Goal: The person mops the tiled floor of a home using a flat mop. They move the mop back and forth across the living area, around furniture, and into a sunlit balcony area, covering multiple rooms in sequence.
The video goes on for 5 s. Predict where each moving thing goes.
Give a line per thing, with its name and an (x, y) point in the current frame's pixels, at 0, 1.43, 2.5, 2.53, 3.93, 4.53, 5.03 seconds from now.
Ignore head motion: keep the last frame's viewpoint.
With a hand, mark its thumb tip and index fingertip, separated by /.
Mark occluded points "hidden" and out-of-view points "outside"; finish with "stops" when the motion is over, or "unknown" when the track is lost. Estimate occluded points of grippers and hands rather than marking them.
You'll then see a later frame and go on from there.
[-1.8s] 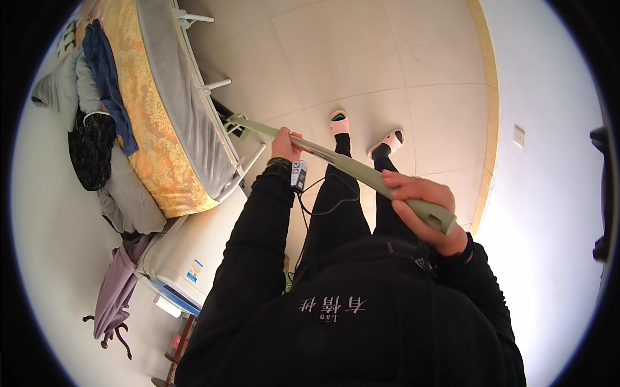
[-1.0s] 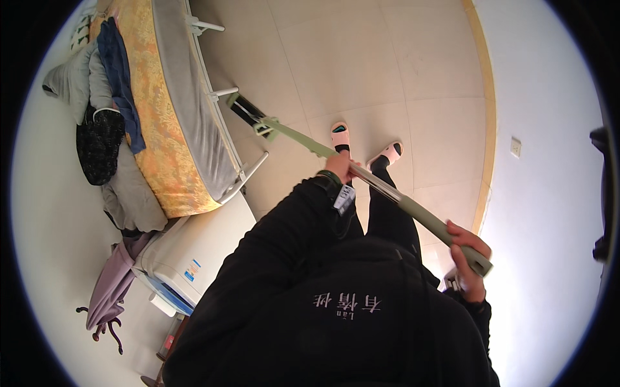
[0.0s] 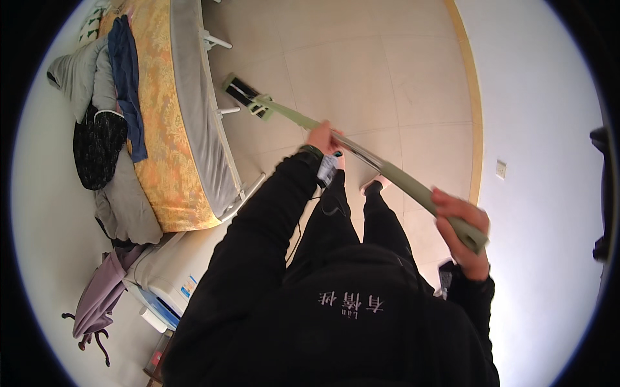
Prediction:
green flat mop: (316, 127) (426, 171) (278, 283) (274, 279) (359, 274) (457, 220) (407, 166)
left hand: (328, 122)/(336, 128) (434, 158)/(438, 164) (281, 240)/(287, 242) (272, 237)/(280, 240) (381, 239)/(384, 242) (462, 196)/(464, 201) (394, 147)/(396, 153)
right hand: (444, 223)/(444, 215) (537, 252)/(536, 248) (351, 343)/(347, 343) (341, 338)/(337, 338) (454, 343)/(457, 338) (529, 311)/(530, 307) (475, 274)/(478, 270)

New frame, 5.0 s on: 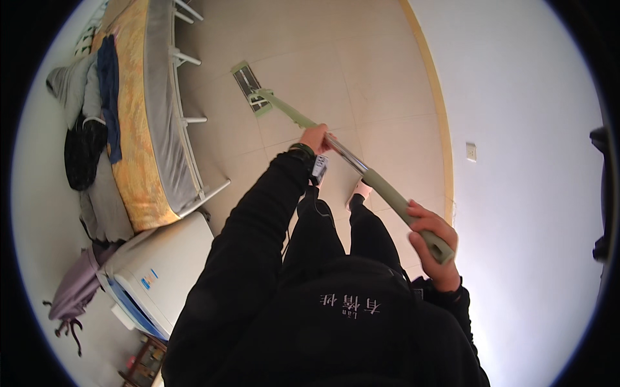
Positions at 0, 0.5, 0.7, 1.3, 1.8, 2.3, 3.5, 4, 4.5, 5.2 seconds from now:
green flat mop: (316, 129) (383, 170) (355, 166) (425, 171) (432, 228) (429, 278) (468, 174) (447, 243) (446, 254) (448, 255)
left hand: (324, 126)/(327, 132) (400, 183)/(398, 192) (366, 174)/(366, 180) (425, 182)/(422, 186) (429, 243)/(423, 247) (421, 294)/(415, 299) (440, 141)/(438, 144) (423, 245)/(418, 245) (418, 251)/(411, 252) (418, 252)/(412, 252)
right hand: (410, 238)/(413, 231) (464, 338)/(462, 337) (459, 312)/(459, 309) (477, 313)/(475, 311) (435, 362)/(435, 357) outside (477, 274)/(482, 271) (430, 364)/(427, 363) (406, 373)/(400, 370) (404, 366)/(402, 363)

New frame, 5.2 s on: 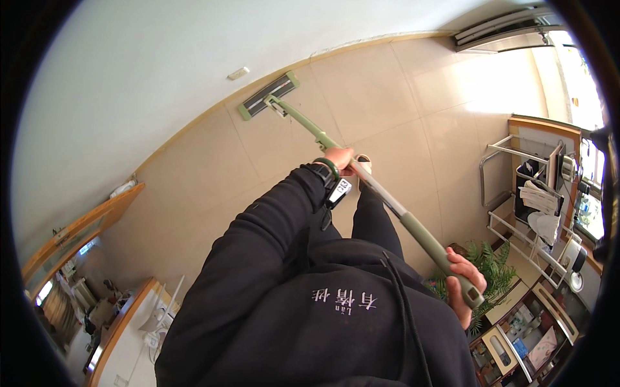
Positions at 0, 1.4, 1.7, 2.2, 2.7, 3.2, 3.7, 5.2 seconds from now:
green flat mop: (333, 146) (378, 162) (365, 230) (358, 199) (348, 233) (374, 168) (425, 124) (524, 99)
left hand: (353, 151)/(355, 157) (370, 150)/(372, 153) (352, 225)/(355, 225) (366, 156)/(371, 156) (351, 197)/(354, 199) (369, 141)/(371, 145) (419, 120)/(421, 125) (507, 106)/(508, 109)
right hand: (449, 280)/(454, 268) (523, 114)/(515, 107) (415, 197)/(412, 197) (527, 116)/(517, 117) (497, 208)/(492, 200) (519, 164)/(515, 162) (537, 161)/(532, 162) (582, 144)/(579, 147)

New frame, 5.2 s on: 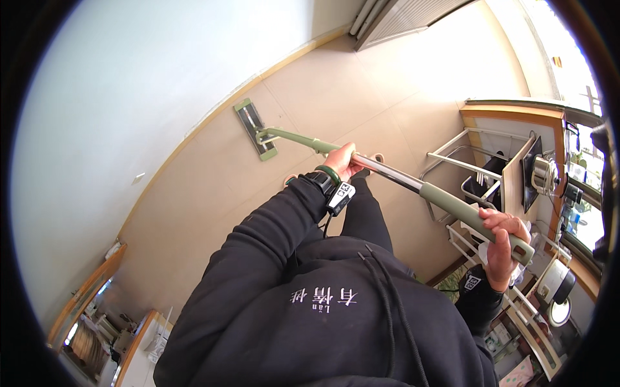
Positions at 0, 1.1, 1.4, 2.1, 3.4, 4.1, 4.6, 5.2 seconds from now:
green flat mop: (336, 151) (422, 110) (421, 122) (424, 122) (535, 74) (530, 52) (535, 53) (524, 17)
left hand: (355, 146)/(356, 152) (417, 131)/(415, 137) (421, 147)/(417, 150) (425, 145)/(423, 153) (520, 89)/(520, 89) (516, 63)/(517, 66) (523, 64)/(523, 64) (512, 23)/(513, 23)
right hand: (501, 232)/(496, 233) (525, 217)/(518, 217) (528, 247)/(520, 246) (534, 250)/(525, 248) (588, 128)/(589, 129) (564, 82)/(566, 79) (566, 86)/(568, 83) (544, 34)/(545, 32)

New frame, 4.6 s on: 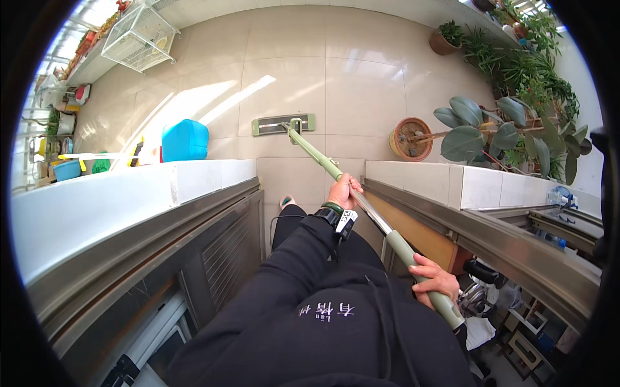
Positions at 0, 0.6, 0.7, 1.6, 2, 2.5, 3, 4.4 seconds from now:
green flat mop: (338, 175) (264, 44) (261, 35) outside outside (184, 40) outside outside
left hand: (352, 177)/(350, 180) (279, 60)/(279, 63) (277, 53)/(279, 56) (311, 17)/(312, 18) (289, 4)/(291, 5) (192, 66)/(195, 68) (228, 2)/(228, 3) outside
right hand: (416, 289)/(416, 288) (303, 73)/(297, 67) (297, 59)/(292, 52) outside outside outside outside outside

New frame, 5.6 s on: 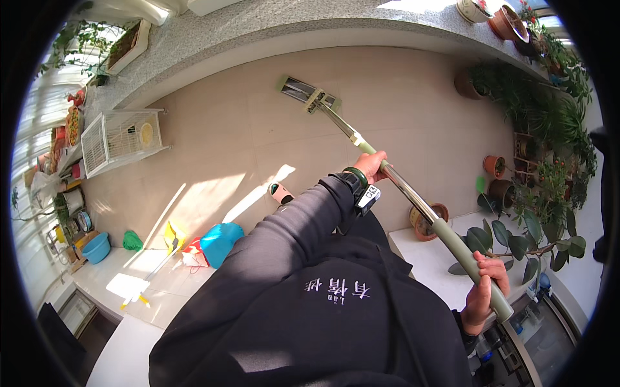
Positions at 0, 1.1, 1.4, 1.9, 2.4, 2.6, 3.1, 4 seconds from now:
green flat mop: (371, 152) (249, 146) (237, 168) (218, 155) (227, 55) (220, 65) (174, 65) (147, 98)
left hand: (385, 155)/(385, 158) (286, 135)/(290, 138) (274, 155)/(279, 156) (264, 139)/(268, 141) (270, 55)/(274, 57) (259, 68)/(264, 70) (213, 61)/(218, 62) (184, 91)/(188, 91)
right hand: (485, 277)/(483, 271) (348, 253)/(347, 247) (332, 251)/(329, 248) (308, 265)/(316, 251) (292, 4)/(310, 11) outside/(303, 1) (188, 12)/(204, 14) (144, 65)/(149, 64)

